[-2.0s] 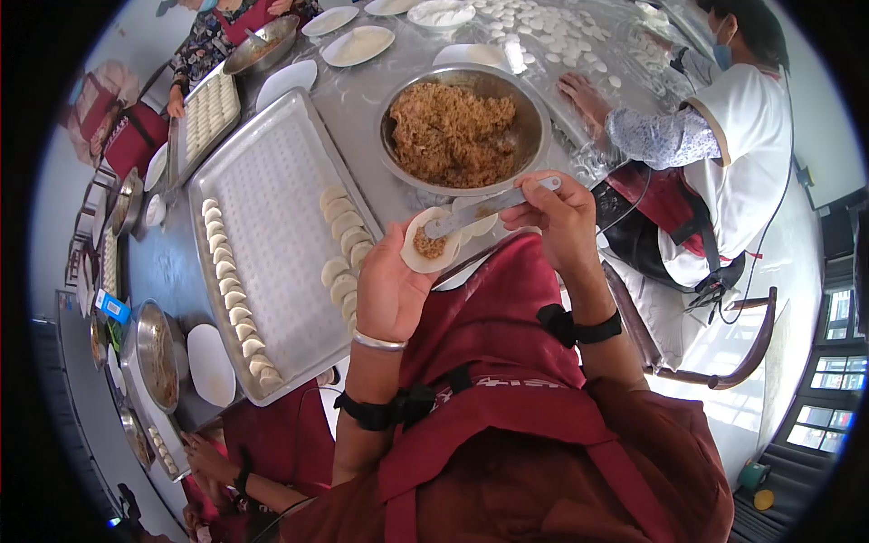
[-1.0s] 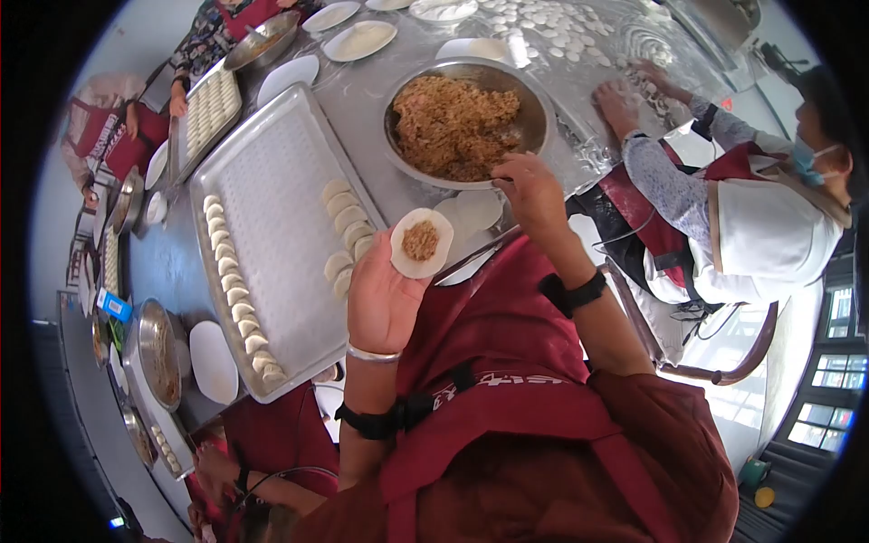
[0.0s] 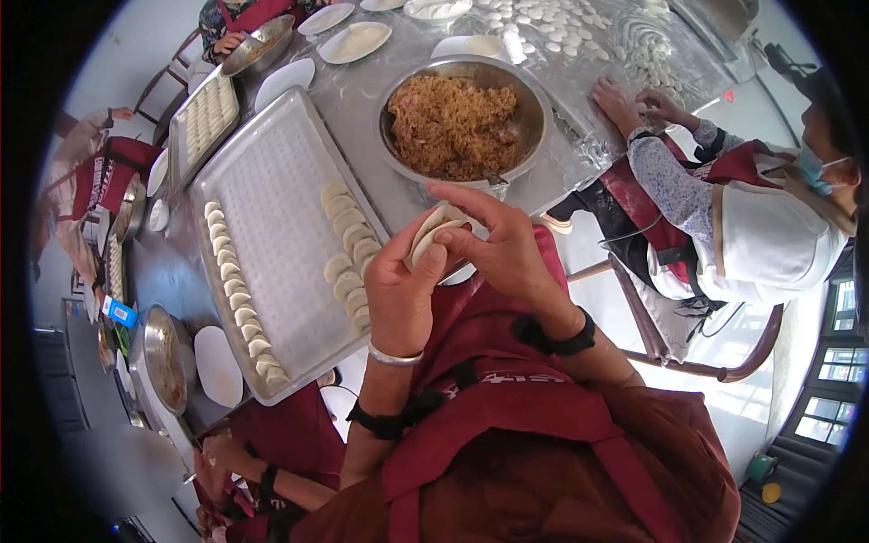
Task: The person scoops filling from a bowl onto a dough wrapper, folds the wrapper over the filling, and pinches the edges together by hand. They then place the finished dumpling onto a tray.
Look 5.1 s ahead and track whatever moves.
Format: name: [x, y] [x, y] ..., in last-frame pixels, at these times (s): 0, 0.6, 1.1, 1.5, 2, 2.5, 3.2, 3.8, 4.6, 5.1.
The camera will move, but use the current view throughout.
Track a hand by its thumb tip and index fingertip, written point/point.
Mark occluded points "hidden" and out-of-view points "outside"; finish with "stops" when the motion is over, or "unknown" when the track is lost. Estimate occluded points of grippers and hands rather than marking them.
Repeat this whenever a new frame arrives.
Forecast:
round dough dumpling wrapper: [439, 238] [437, 233] [442, 240] [435, 251] [434, 253] [431, 266] [427, 246] [433, 249] [434, 267] [432, 265]
left hand: [444, 244]/[441, 212] [424, 240]/[417, 210] [430, 252]/[429, 222] [425, 254]/[422, 223] [436, 261]/[434, 226] [436, 271]/[436, 235] [430, 260]/[424, 226] [435, 261]/[433, 222] [443, 273]/[424, 220] [442, 277]/[427, 231]
right hand: [440, 238]/[441, 190] [441, 237]/[441, 213] [450, 241]/[449, 219] [442, 253]/[443, 230] [447, 258]/[447, 232] [443, 271]/[441, 256] [442, 254]/[437, 236] [441, 255]/[438, 227] [434, 280]/[430, 261] [435, 276]/[432, 259]

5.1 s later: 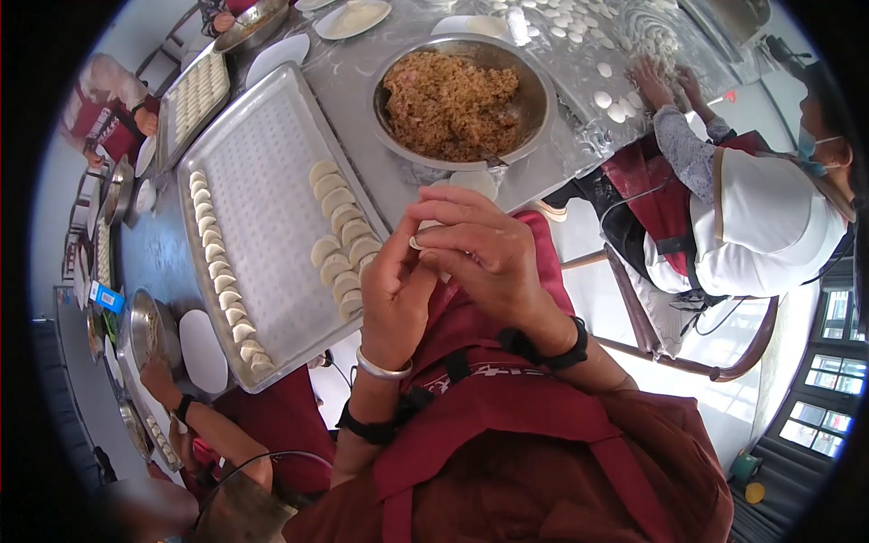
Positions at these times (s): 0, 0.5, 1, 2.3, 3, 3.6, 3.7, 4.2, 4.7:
round dough dumpling wrapper: [426, 244] [438, 267] [413, 261] [382, 346] [444, 354] [449, 369] [450, 371] [455, 376] [456, 348]
left hand: [436, 257]/[422, 208] [445, 267]/[444, 232] [436, 266]/[433, 231] [369, 365]/[364, 308] [426, 358]/[439, 301] [401, 346]/[454, 315] [408, 347]/[459, 319] [410, 344]/[462, 316] [461, 354]/[453, 309]
right hand: [429, 256]/[427, 237] [430, 274]/[425, 259] [423, 263]/[409, 243] [399, 347]/[365, 314] [451, 350]/[453, 339] [459, 373]/[455, 354] [463, 373]/[460, 359] [468, 374]/[464, 368] [459, 349]/[456, 340]

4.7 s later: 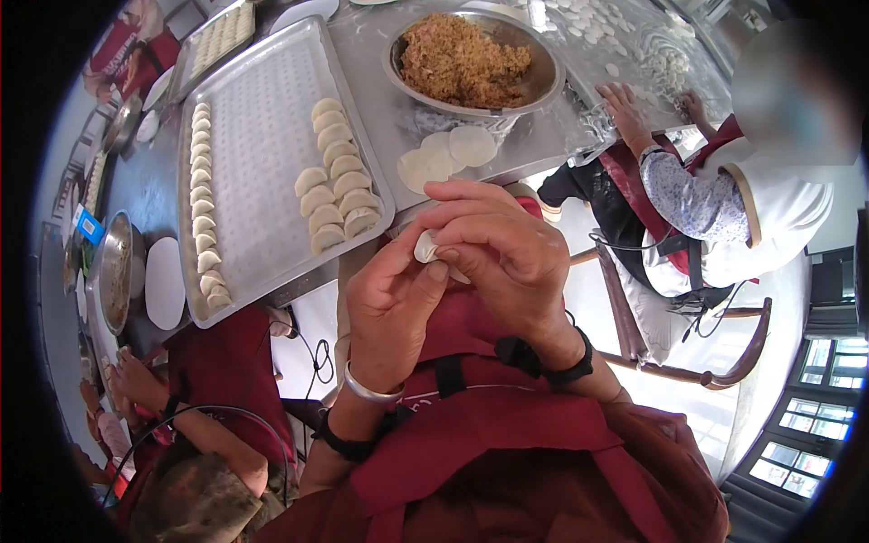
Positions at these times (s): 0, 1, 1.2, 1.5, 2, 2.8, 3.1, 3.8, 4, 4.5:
round dough dumpling wrapper: [436, 252] [440, 271] [439, 273] [439, 278] [434, 265] [417, 255] [418, 262] [416, 245] [423, 235] [403, 216]
left hand: [440, 263]/[439, 213] [442, 272]/[444, 232] [440, 274]/[441, 234] [443, 278]/[442, 232] [434, 278]/[424, 233] [382, 249]/[420, 222] [397, 251]/[421, 217] [378, 230]/[420, 201] [384, 219]/[426, 193] [426, 228]/[401, 179]
right hand: [440, 252]/[439, 231] [431, 265]/[439, 248] [430, 272]/[437, 250] [432, 280]/[433, 250] [431, 295]/[421, 247] [407, 268]/[399, 232] [416, 282]/[403, 224] [411, 264]/[408, 205] [411, 250]/[413, 195] [518, 170]/[504, 156]

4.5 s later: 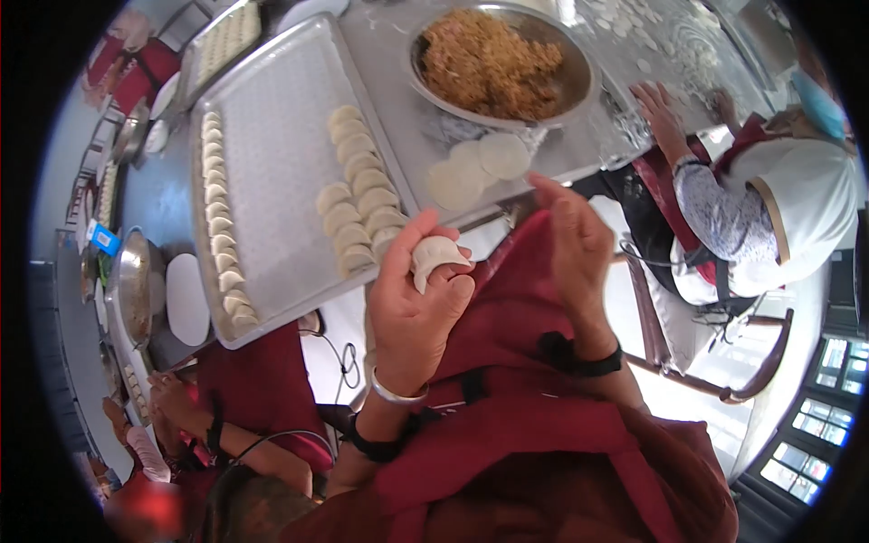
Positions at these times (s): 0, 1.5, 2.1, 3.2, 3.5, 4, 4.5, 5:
round dough dumpling wrapper: [437, 257] [336, 173] stops
round dough dumpling wrapper: [471, 162] [471, 162] [471, 162] [499, 159] [507, 162] [491, 188] [494, 175] [450, 224]
round dough dumpling wrapper: [452, 185] [452, 185] [452, 185] [492, 161] [501, 165] [487, 186] [457, 160] [457, 160]
left hand: [463, 276]/[433, 215] [323, 179]/[333, 162] [336, 206]/[338, 188] [428, 248]/[442, 238] [462, 206]/[461, 194] [469, 181]/[483, 172] [450, 162]/[472, 165] [456, 202]/[473, 201]
right hand: [558, 198]/[542, 180] [554, 143]/[552, 131] [487, 204]/[492, 162] [524, 149]/[515, 149] [534, 156]/[520, 153] [516, 178]/[503, 170] [517, 183]/[516, 166] [540, 145]/[548, 113]

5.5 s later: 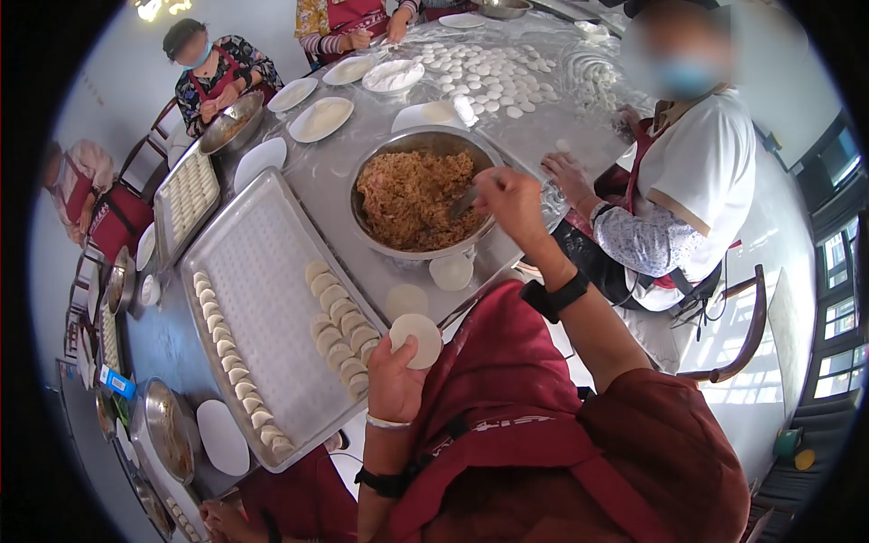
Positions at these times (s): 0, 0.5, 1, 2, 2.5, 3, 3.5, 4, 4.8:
metal filling spatula: [464, 202] [476, 197] [468, 181] [472, 178] [462, 197] [432, 281] [428, 287] [439, 284] [456, 221]
round dough dumpling wrapper: [414, 341] [408, 344] [414, 337] [408, 328] [388, 296] [377, 277] [381, 298] [388, 315] [372, 327]
left hand: [411, 338]/[416, 320] [405, 344]/[410, 324] [409, 338]/[414, 316] [402, 327]/[408, 307] [358, 293]/[380, 275] [335, 273]/[364, 258] [336, 295]/[364, 280] [345, 312]/[378, 293] [335, 323]/[362, 304]
right hand: [481, 181]/[478, 185] [482, 170]/[482, 174] [474, 168]/[471, 171] [475, 168]/[470, 172] [499, 190]/[489, 190] [441, 302]/[427, 291] [459, 268]/[443, 268] [472, 253]/[458, 255] [486, 213]/[479, 210]

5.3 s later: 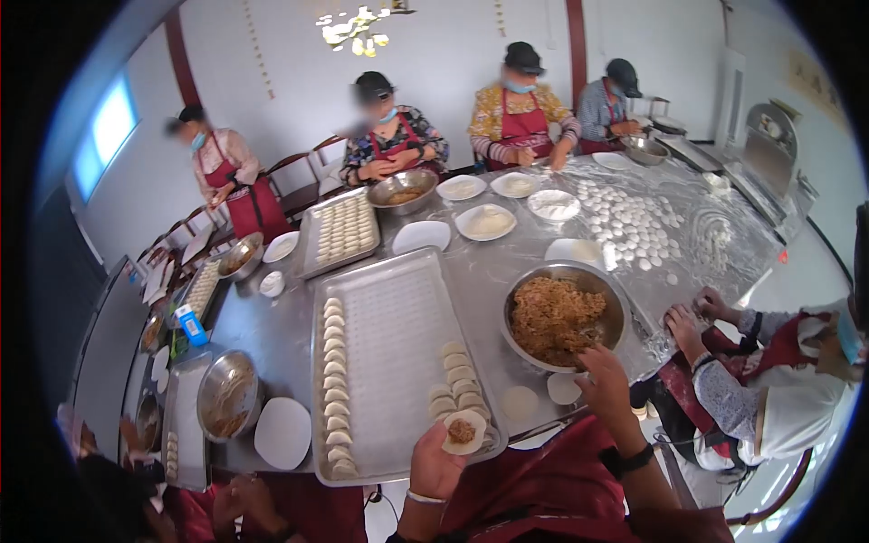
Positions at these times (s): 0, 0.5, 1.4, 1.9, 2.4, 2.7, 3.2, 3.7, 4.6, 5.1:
round dough dumpling wrapper: [463, 432] [448, 465] [433, 435] [467, 456] [476, 457] [481, 454] [493, 451] [498, 450] [474, 448] [478, 452]
left hand: [438, 424]/[459, 412] [429, 460]/[449, 443] [415, 430]/[435, 416] [446, 450]/[468, 435] [459, 452]/[475, 440] [463, 448]/[481, 435] [475, 447]/[492, 433] [480, 444]/[499, 430] [455, 446]/[473, 431] [461, 449]/[476, 438]
right hand: [584, 375]/[583, 361] [531, 444]/[522, 436] [478, 443]/[473, 437] [510, 469]/[505, 464] [519, 471]/[515, 469] [529, 467]/[525, 463] [539, 471]/[537, 466] [545, 472]/[541, 467] [523, 471]/[519, 466] [525, 477]/[523, 472]

